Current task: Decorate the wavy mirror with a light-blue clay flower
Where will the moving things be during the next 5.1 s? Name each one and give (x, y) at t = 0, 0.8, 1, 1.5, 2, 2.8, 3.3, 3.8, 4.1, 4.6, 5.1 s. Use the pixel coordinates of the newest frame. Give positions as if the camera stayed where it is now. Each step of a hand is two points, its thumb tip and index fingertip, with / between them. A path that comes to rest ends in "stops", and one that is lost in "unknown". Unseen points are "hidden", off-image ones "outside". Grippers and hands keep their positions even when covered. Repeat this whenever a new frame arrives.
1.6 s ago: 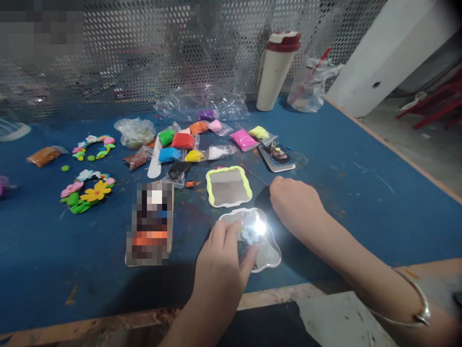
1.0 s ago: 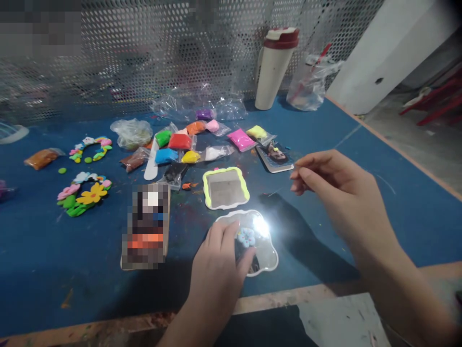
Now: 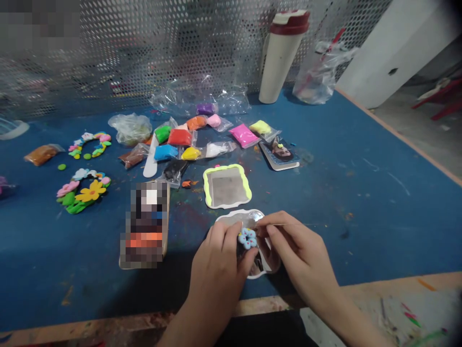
thin metal rod: (338, 207) (323, 276) (322, 280) (320, 280) (323, 270) (324, 272) (325, 271) (316, 280) (318, 275) (320, 273) (324, 267)
left hand: (247, 245)/(242, 226) (240, 249)/(245, 232) (240, 249)/(245, 233) (240, 248)/(245, 232) (241, 248)/(244, 233) (242, 246)/(245, 232) (242, 248)/(245, 233) (240, 249)/(245, 231) (240, 249)/(244, 235) stops
right hand: (270, 226)/(258, 232) (267, 245)/(253, 247) (267, 246)/(251, 250) (265, 247)/(250, 249) (270, 244)/(255, 243) (268, 244)/(256, 241) (269, 244)/(256, 239) (264, 245)/(251, 244) (267, 246)/(254, 242) (266, 245)/(253, 241) (270, 243)/(256, 238)

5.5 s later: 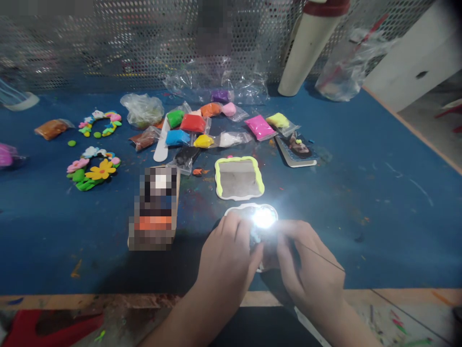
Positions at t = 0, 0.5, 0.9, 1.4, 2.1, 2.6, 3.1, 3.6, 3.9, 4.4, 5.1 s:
thin metal rod: (344, 271) (342, 276) (341, 277) (380, 250) (368, 245) (358, 247) (344, 244) (334, 247) (329, 243) (311, 241) (314, 222)
light-blue clay flower: (256, 233) (256, 234) (256, 233) (256, 233) (259, 231) (259, 230) (254, 224) (252, 224) (252, 225) (257, 228) (257, 228)
left hand: (251, 241)/(255, 228) (249, 240)/(255, 228) (250, 240)/(254, 229) (258, 243)/(254, 223) (261, 238)/(256, 222) (261, 245)/(257, 218) (261, 234)/(246, 220) (247, 237)/(253, 210) (249, 235)/(253, 219) (242, 213)/(242, 190) (276, 231)/(279, 246)
right hand: (282, 239)/(270, 233) (281, 239)/(269, 235) (281, 239)/(268, 237) (310, 226)/(294, 223) (325, 213)/(312, 200) (318, 212)/(305, 199) (319, 204)/(298, 194) (310, 203)/(289, 194) (312, 205)/(289, 196) (306, 203)/(285, 195) (286, 237)/(278, 219)

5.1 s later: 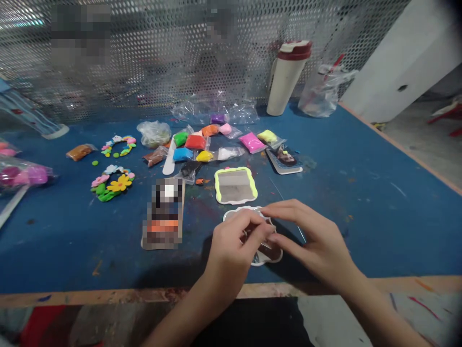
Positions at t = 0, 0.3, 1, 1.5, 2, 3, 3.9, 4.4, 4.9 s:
small yellow clay piece: hidden (223, 202) (234, 202) (244, 212) (246, 213) hidden (254, 225) stops
left hand: (263, 223)/(265, 234) (224, 204)/(222, 201) (232, 206)/(231, 206) (247, 213)/(249, 209) (247, 213)/(251, 213) (247, 207)/(248, 222) (254, 225)/(256, 227) (252, 224)/(259, 223) (251, 224)/(258, 223)
right hand: (270, 227)/(263, 213) (287, 212)/(276, 204) (293, 208)/(283, 204) (288, 210)/(276, 205) (283, 210)/(272, 207) (278, 216)/(268, 211) (273, 211)/(269, 224) (275, 202)/(275, 220) (286, 195)/(276, 206)

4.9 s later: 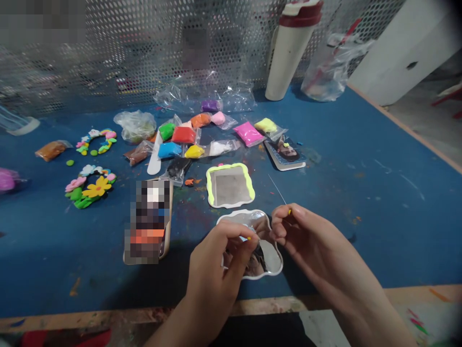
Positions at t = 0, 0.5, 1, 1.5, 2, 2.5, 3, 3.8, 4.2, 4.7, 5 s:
left hand: (247, 239)/(254, 240) (217, 227)/(224, 223) (233, 230)/(240, 223) (220, 232)/(235, 230) (249, 245)/(243, 217) (248, 242)/(247, 228) (245, 245)/(240, 226) (246, 245)/(239, 236) stops
right hand: (289, 204)/(276, 218) (280, 206)/(266, 234) (269, 221)/(252, 213) (266, 222)/(251, 216) (262, 230)/(262, 252) (262, 236)/(248, 224) (263, 231)/(244, 221) (255, 234)/(245, 221) (255, 228)/(248, 224) stops

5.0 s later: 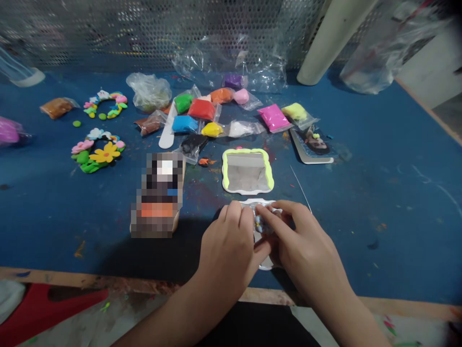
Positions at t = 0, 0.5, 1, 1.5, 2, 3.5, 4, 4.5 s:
left hand: (259, 233)/(253, 224) (263, 235)/(252, 226) (264, 233)/(253, 211) (262, 230)/(254, 214) (265, 232)/(255, 214) (279, 218)/(279, 227) (277, 225)/(275, 235) (283, 225)/(278, 233)
right hand: (272, 220)/(261, 214) (294, 217)/(278, 201) (279, 212)/(264, 211) (280, 214)/(263, 215) (295, 205)/(283, 197) (286, 224)/(273, 218) (289, 226)/(281, 224) (294, 226)/(282, 224)

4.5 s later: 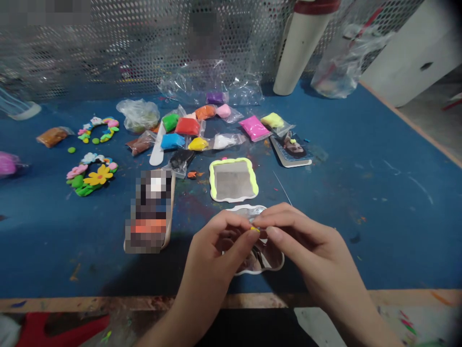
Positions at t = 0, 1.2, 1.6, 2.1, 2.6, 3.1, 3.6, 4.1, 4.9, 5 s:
small yellow clay piece: (253, 228) (255, 231) (250, 228) (243, 228) (250, 234) (266, 258) stops
left hand: (260, 229)/(256, 237) (256, 234)/(255, 240) (246, 233)/(252, 235) (238, 232)/(246, 231) (244, 239)/(252, 240) (261, 258)/(265, 265) stops
right hand: (267, 229)/(256, 228) (260, 231)/(259, 237) (264, 214)/(259, 226) (266, 204)/(259, 221) (271, 211)/(253, 214) (266, 218)/(244, 216) (262, 216)/(242, 217) (260, 220)/(242, 218) (267, 215)/(253, 213) (266, 214)/(252, 212)

